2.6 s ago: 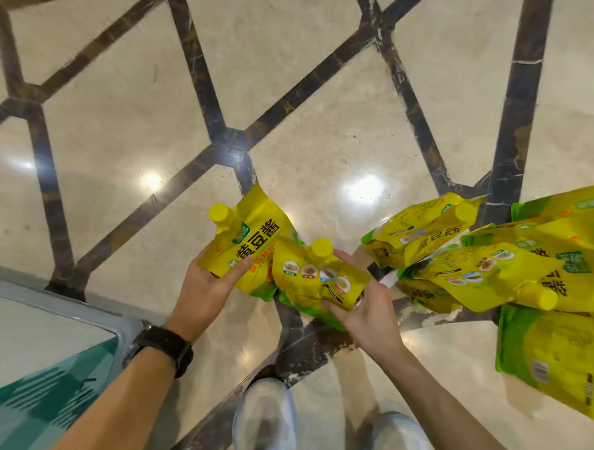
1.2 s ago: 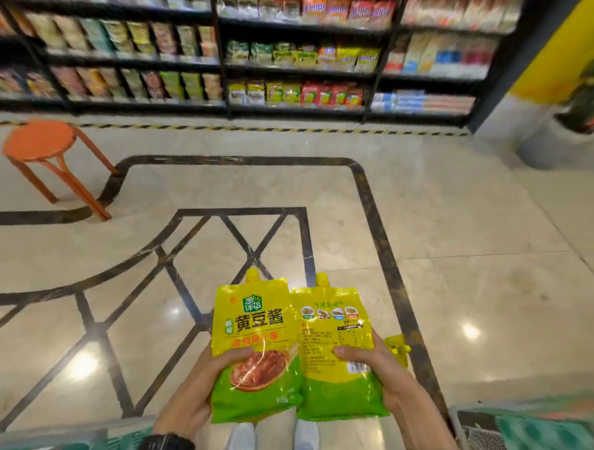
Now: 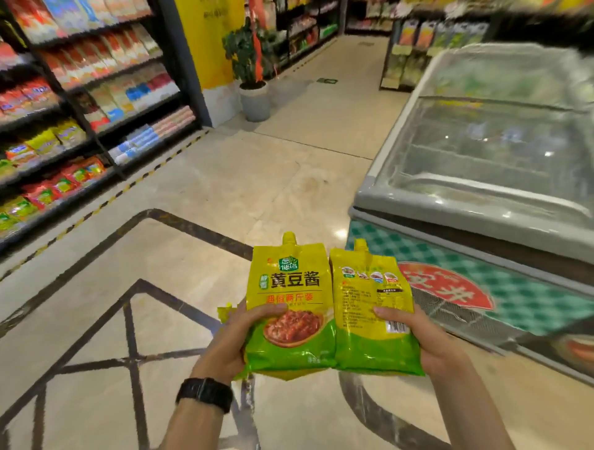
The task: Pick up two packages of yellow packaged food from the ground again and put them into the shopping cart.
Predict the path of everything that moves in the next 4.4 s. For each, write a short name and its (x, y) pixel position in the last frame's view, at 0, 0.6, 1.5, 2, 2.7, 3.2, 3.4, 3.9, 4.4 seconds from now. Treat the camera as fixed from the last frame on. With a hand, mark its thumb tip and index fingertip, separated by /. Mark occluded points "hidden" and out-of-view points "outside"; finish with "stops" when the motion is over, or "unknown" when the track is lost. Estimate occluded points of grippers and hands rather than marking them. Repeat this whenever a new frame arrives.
yellow soybean paste pouch: (291, 308) outside outside hidden hidden hidden hidden hidden hidden
yellow soybean paste pouch: (374, 311) outside outside hidden hidden hidden hidden hidden hidden
left hand: (290, 311)/(290, 292) outside outside unknown
right hand: (372, 327)/(367, 294) outside outside unknown

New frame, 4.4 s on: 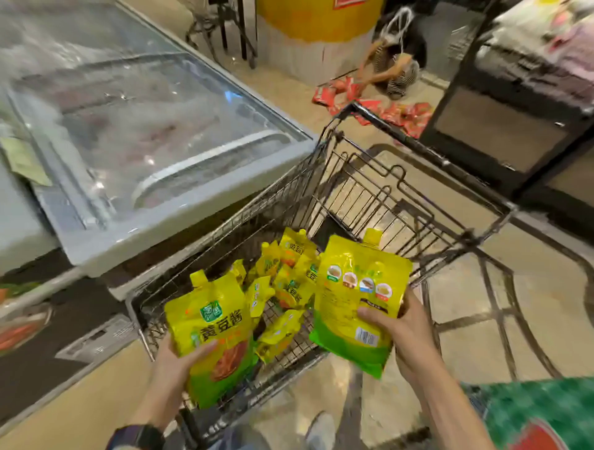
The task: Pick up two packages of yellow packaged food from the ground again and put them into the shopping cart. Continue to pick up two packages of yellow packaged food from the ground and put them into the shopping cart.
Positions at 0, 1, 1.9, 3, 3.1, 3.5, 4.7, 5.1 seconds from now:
yellow soybean paste pouch: (213, 339) (231, 329) (249, 335) hidden hidden hidden hidden hidden
yellow soybean paste pouch: (358, 302) (313, 303) (330, 311) hidden hidden hidden hidden hidden
left hand: (220, 343)/(200, 321) (230, 350)/(228, 337) (231, 340)/(204, 337) unknown
right hand: (354, 317)/(370, 285) (321, 302)/(319, 300) (294, 282)/(282, 266) unknown

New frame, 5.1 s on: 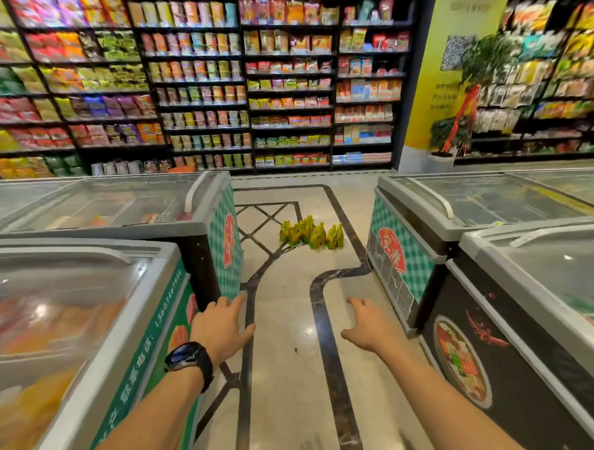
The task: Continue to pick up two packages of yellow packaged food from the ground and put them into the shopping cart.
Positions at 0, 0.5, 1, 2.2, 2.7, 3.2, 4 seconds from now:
yellow soybean paste pouch: (294, 237) (294, 237) (294, 237) (294, 237) (296, 236) (294, 238) (291, 203)
yellow soybean paste pouch: hidden (305, 232) (305, 232) (305, 232) (305, 232) (306, 236) (307, 200)
left hand: (258, 320)/(245, 292) (276, 233)/(268, 223) (287, 204)/(282, 200) (293, 204)/(289, 204) (296, 232)/(293, 231) (294, 231)/(291, 232) (291, 190)/(292, 200)
right hand: (341, 332)/(349, 299) (321, 245)/(328, 230) (324, 209)/(328, 204) (309, 205)/(312, 204) (304, 229)/(305, 227) (302, 233)/(305, 231) (304, 189)/(305, 197)

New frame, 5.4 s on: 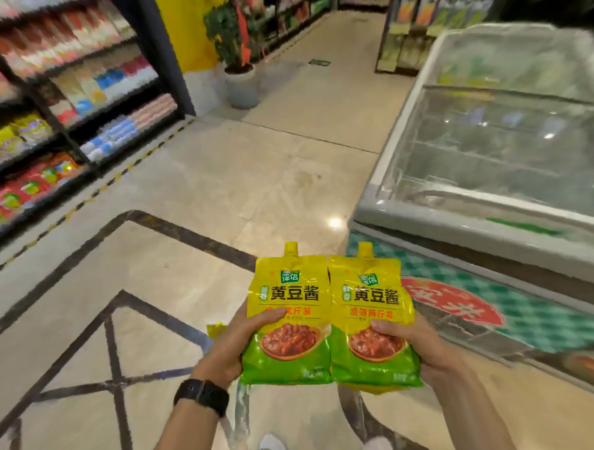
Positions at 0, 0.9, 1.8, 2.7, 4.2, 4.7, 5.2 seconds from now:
yellow soybean paste pouch: (289, 320) outside outside hidden hidden hidden hidden
yellow soybean paste pouch: (372, 321) outside outside hidden hidden hidden hidden
left hand: (287, 316)/(283, 295) outside outside unknown
right hand: (368, 343)/(362, 309) outside outside unknown

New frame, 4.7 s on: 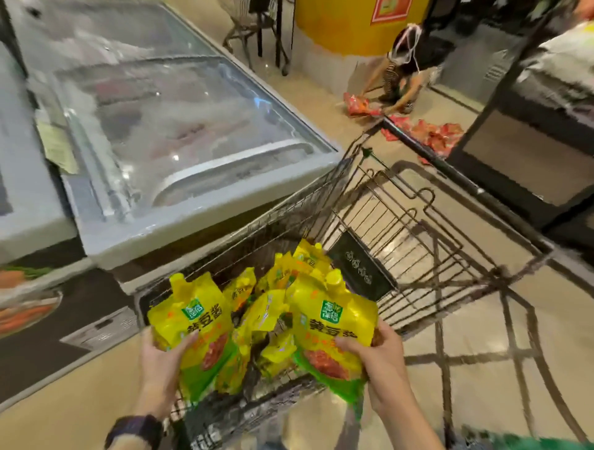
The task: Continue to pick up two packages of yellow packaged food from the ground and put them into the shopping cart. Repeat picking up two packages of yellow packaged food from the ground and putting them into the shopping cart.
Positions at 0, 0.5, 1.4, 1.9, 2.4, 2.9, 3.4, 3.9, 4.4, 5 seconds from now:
yellow soybean paste pouch: (197, 334) (215, 322) (216, 324) (217, 331) hidden hidden hidden hidden hidden hidden
yellow soybean paste pouch: (330, 332) (302, 287) (285, 303) (291, 312) hidden hidden hidden hidden hidden hidden
left hand: (202, 328)/(167, 315) (229, 335)/(213, 328) (220, 333)/(207, 331) (227, 348)/(195, 337) unknown
right hand: (329, 346)/(348, 319) (306, 294)/(324, 287) (296, 307)/(296, 303) (283, 298)/(281, 272) outside unknown

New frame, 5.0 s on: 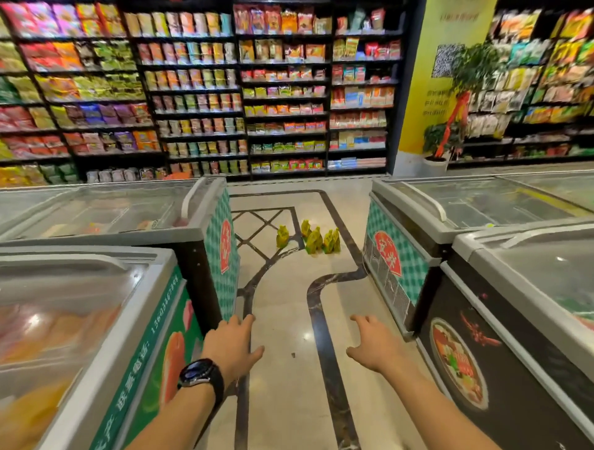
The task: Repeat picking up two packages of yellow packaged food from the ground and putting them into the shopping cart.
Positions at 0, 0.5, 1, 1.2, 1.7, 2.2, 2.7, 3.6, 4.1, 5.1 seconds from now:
yellow soybean paste pouch: (282, 238) (282, 238) (282, 238) (282, 238) (282, 238) (282, 238) (283, 237) (279, 244) (279, 238) (283, 173)
yellow soybean paste pouch: (312, 245) (312, 245) (312, 245) (312, 245) (312, 245) (312, 245) (313, 244) (293, 239) (295, 240) (303, 179)
left hand: (266, 341)/(255, 314) (273, 238)/(266, 227) (280, 202)/(275, 196) (278, 195)/(273, 191) (276, 190)/(272, 190) (284, 211)/(281, 212) (282, 235)/(279, 234) (280, 244)/(277, 239) (281, 235)/(278, 235) (284, 163)/(283, 172)
right hand: (345, 347)/(352, 315) (318, 246)/(325, 231) (316, 208)/(320, 201) (310, 200)/(313, 194) (302, 192)/(306, 190) (310, 215)/(311, 213) (320, 237)/(313, 238) (292, 234)/(296, 231) (294, 236)/(295, 231) (298, 165)/(303, 175)

